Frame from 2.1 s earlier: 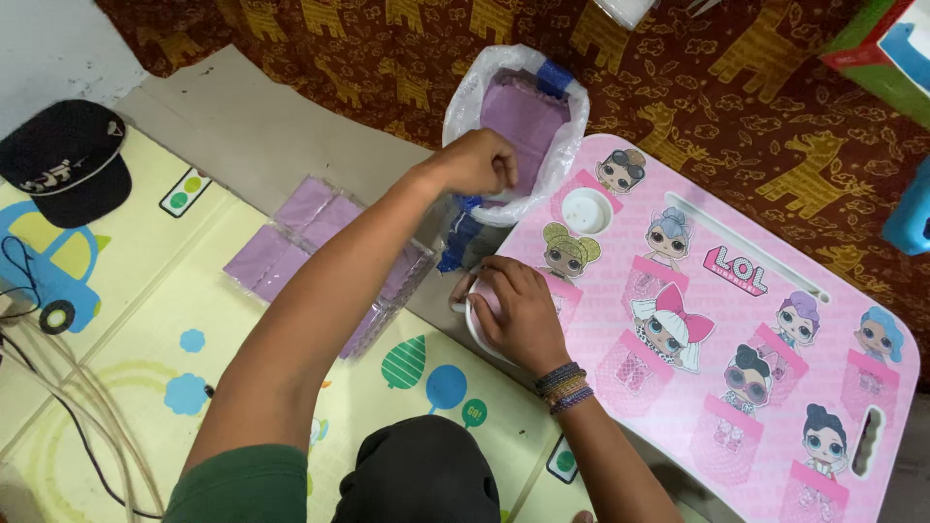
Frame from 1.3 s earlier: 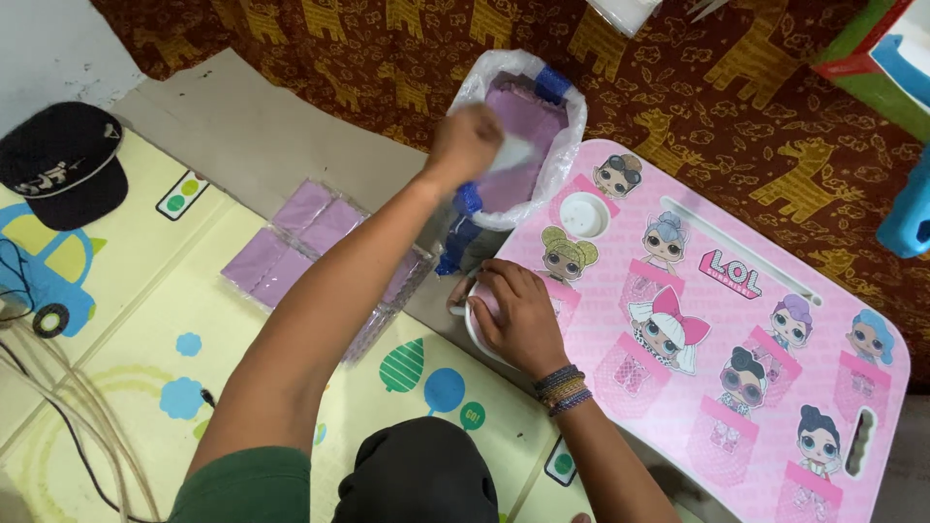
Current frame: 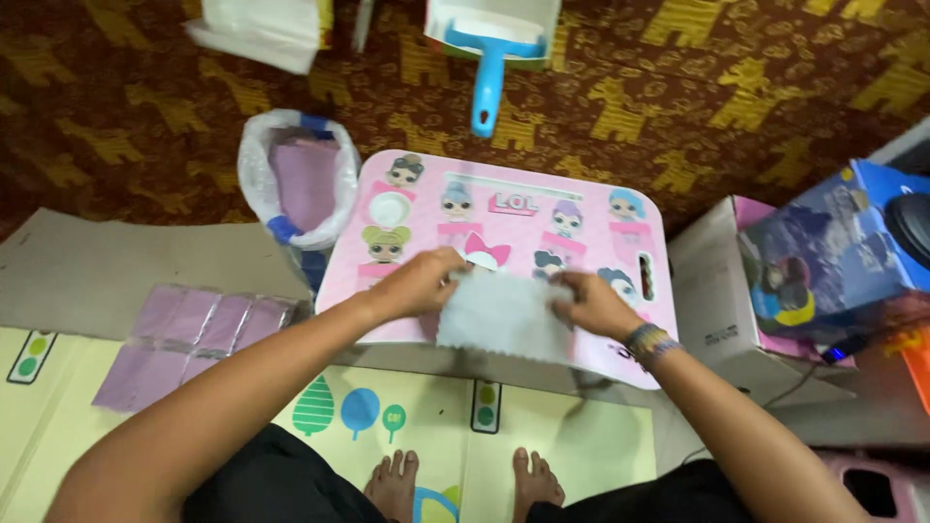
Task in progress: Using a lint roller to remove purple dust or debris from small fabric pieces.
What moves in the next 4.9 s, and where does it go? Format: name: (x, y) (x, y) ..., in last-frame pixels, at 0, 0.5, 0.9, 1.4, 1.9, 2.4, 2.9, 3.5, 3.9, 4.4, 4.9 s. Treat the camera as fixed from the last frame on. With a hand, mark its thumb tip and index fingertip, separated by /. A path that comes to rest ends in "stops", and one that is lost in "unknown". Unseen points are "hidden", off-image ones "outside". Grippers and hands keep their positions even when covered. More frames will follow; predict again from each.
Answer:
purple and grey cloth with zigzag edges: (504, 315) (501, 298) (503, 270) stops
blue lint roller: (491, 61) (491, 61) (491, 61) (491, 61) (492, 63) (540, 143) (516, 289) (503, 250) (514, 285) (506, 229) (528, 286)
left hand: (456, 285)/(471, 271) (435, 339)/(441, 312) (443, 332)/(452, 293) (444, 348)/(459, 297) (435, 355)/(458, 303) (427, 352)/(459, 310) (421, 349)/(456, 313) stops
right hand: (550, 315)/(551, 290) (547, 335)/(551, 322) (553, 315)/(555, 275) (550, 296)/(559, 258) (508, 71)/(488, 96) (558, 212)/(573, 163) (532, 320)/(536, 296) (516, 280)/(518, 258) (533, 300)/(537, 283) (522, 253)/(523, 232) (553, 308)/(553, 288)

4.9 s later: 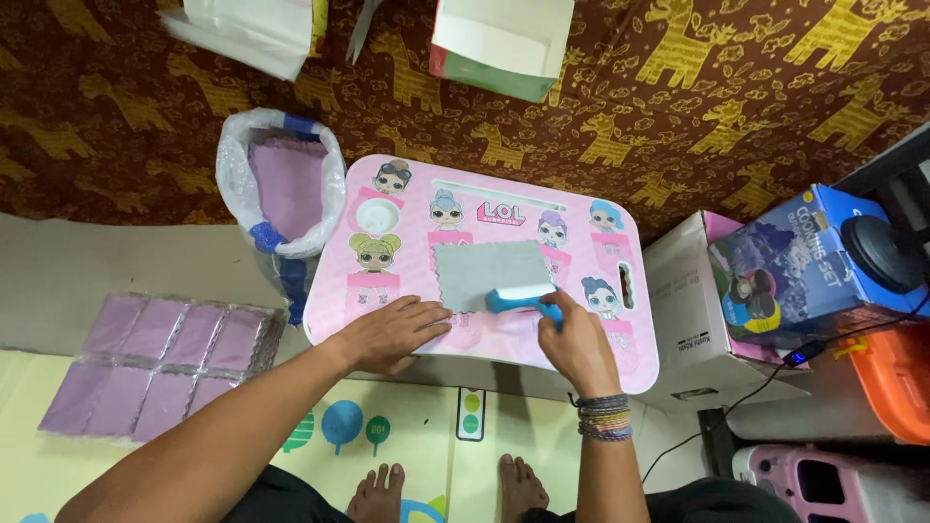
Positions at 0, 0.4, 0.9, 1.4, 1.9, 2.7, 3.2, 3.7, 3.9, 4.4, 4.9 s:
blue lint roller: (527, 301) (518, 245) (549, 293) (530, 242) (531, 299) (532, 293) (486, 257) (497, 297) (489, 307) (449, 243) (462, 306)
left hand: (408, 357)/(447, 327) (407, 358)/(446, 327) (407, 358)/(446, 327) (406, 359)/(445, 327) (406, 359)/(447, 328) (405, 358)/(444, 327) (405, 359)/(444, 326) (416, 368)/(438, 324) (417, 346)/(419, 307) (406, 303)/(401, 270) (406, 303)/(402, 270)
right hand: (547, 321)/(545, 300) (532, 268)/(532, 246) (568, 311)/(566, 292) (545, 268)/(544, 245) (541, 317)/(547, 299) (547, 312)/(548, 293) (497, 278)/(498, 256) (506, 322)/(510, 299) (500, 324)/(501, 305) (457, 270)/(458, 246) (466, 333)/(469, 310)

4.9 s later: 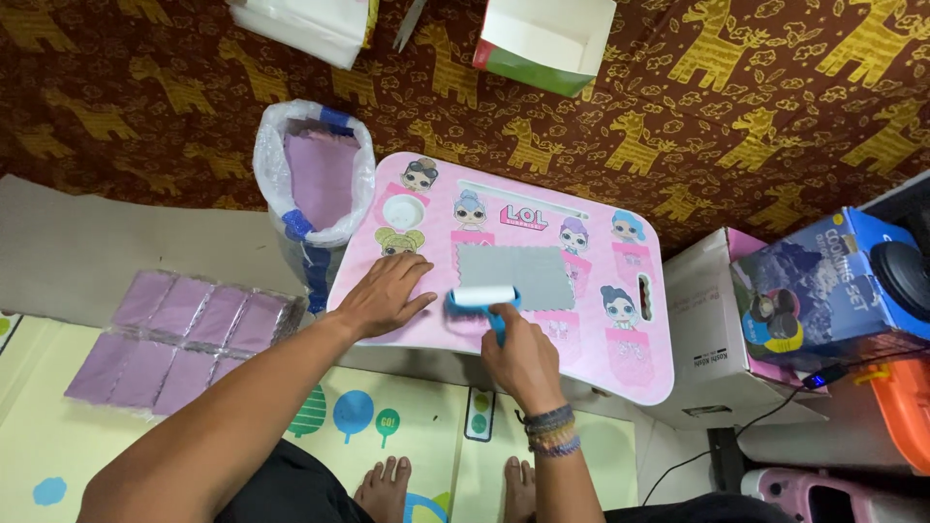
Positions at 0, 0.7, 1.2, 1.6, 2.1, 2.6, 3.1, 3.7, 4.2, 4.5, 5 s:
blue lint roller: (487, 307) (475, 259) (483, 293) (473, 255) (505, 318) (505, 255) (516, 308) (522, 250) (542, 312) (549, 293) (545, 273)
left hand: (432, 299)/(429, 267) (431, 296)/(427, 263) (430, 296)/(426, 264) (430, 296)/(424, 263) (437, 321)/(439, 286) (452, 361)/(468, 320) stops
right hand: (490, 332)/(493, 310) (480, 293)/(485, 266) (487, 316)/(492, 296) (481, 285)/(483, 261) (513, 343)/(518, 320) (511, 280)/(515, 258) (525, 332)/(527, 310) (530, 275)/(533, 253) (556, 333)/(556, 311) (562, 313)/(564, 293) (552, 300)/(557, 277)

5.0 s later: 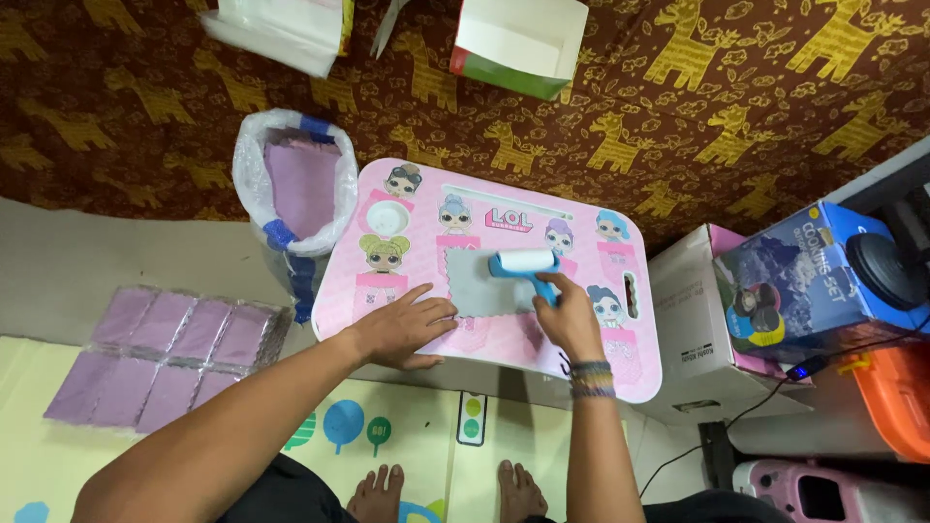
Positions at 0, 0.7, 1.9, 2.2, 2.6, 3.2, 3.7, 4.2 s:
blue lint roller: (529, 272) (551, 278) (541, 251) (546, 279) (531, 306) (517, 267) (518, 275) (521, 303)
right hand: (537, 298)/(541, 275) (567, 295)/(566, 276) (553, 274)/(555, 254) (556, 303)/(561, 281) (545, 318)/(545, 303) (527, 291)/(531, 268) (529, 295)/(531, 276) (528, 328)/(534, 304)

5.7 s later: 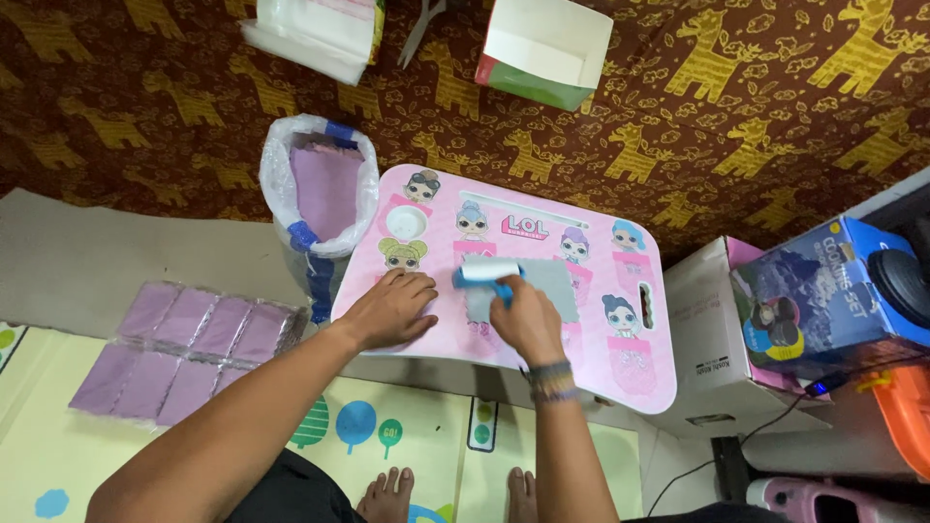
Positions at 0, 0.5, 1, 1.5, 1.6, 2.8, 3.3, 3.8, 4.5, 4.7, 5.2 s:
purple and grey cloth with zigzag edges: (529, 288) (529, 288) (529, 288) (529, 288) (529, 288) (529, 288) (504, 304) (485, 328) (480, 337) (483, 325) (476, 313)
blue lint roller: (491, 280) (488, 289) (500, 340) (510, 335) (516, 330) (543, 100) stops
left hand: (434, 323)/(434, 298) (432, 323)/(433, 299) (431, 322)/(434, 295) (439, 327)/(443, 298) (440, 328)/(444, 299) (439, 327)/(443, 302) (429, 314)/(445, 297) (441, 340)/(456, 329) (436, 356)/(452, 331) (422, 365)/(452, 331) (448, 327)/(431, 323)
right hand: (499, 299)/(502, 282) (487, 322)/(495, 295) (498, 361)/(507, 335) (518, 347)/(497, 345) (535, 331)/(510, 334) (590, 116)/(540, 129) (441, 384)/(475, 314) (514, 381)/(511, 362) (519, 385)/(493, 352) (520, 359)/(501, 342) (506, 329)/(517, 314)

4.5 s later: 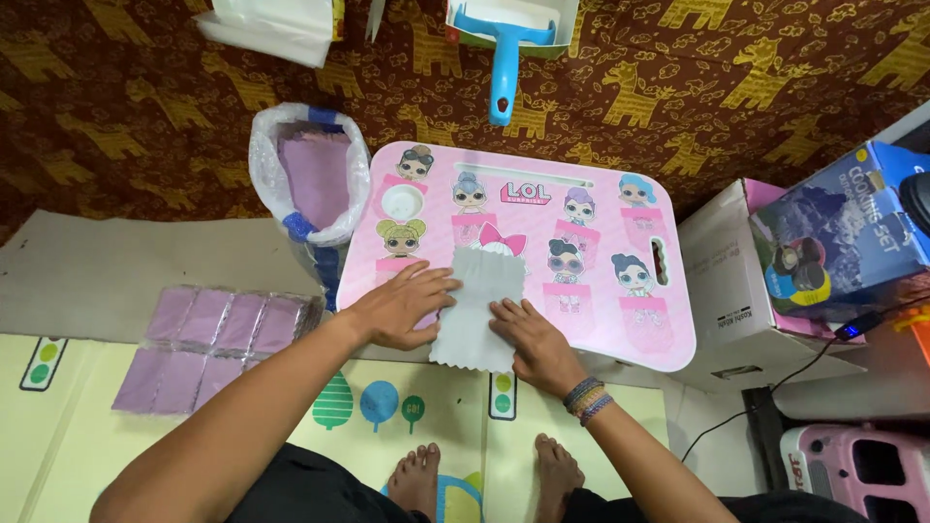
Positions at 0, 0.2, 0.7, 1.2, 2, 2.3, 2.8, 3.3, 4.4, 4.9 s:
purple and grey cloth with zigzag edges: (478, 308) (480, 296) (474, 284) (480, 286) (479, 284) (480, 285) (479, 286) (474, 268) (491, 285) (491, 285)
left hand: (435, 331)/(450, 304) (423, 341)/(449, 305) (447, 301)/(431, 298) (451, 299)/(430, 303) (450, 303)/(430, 308) (451, 304)/(429, 309) (449, 305)/(450, 281) (456, 321)/(455, 287) (446, 345)/(453, 309) (442, 354)/(459, 310)
right hand: (523, 352)/(493, 322) (522, 326)/(500, 310) (505, 298)/(516, 281) (509, 309)/(511, 304) (510, 305)/(509, 301) (510, 305)/(509, 300) (508, 311)/(503, 295) (469, 287)/(499, 250) (529, 259)/(540, 247) (510, 61)/(481, 80)

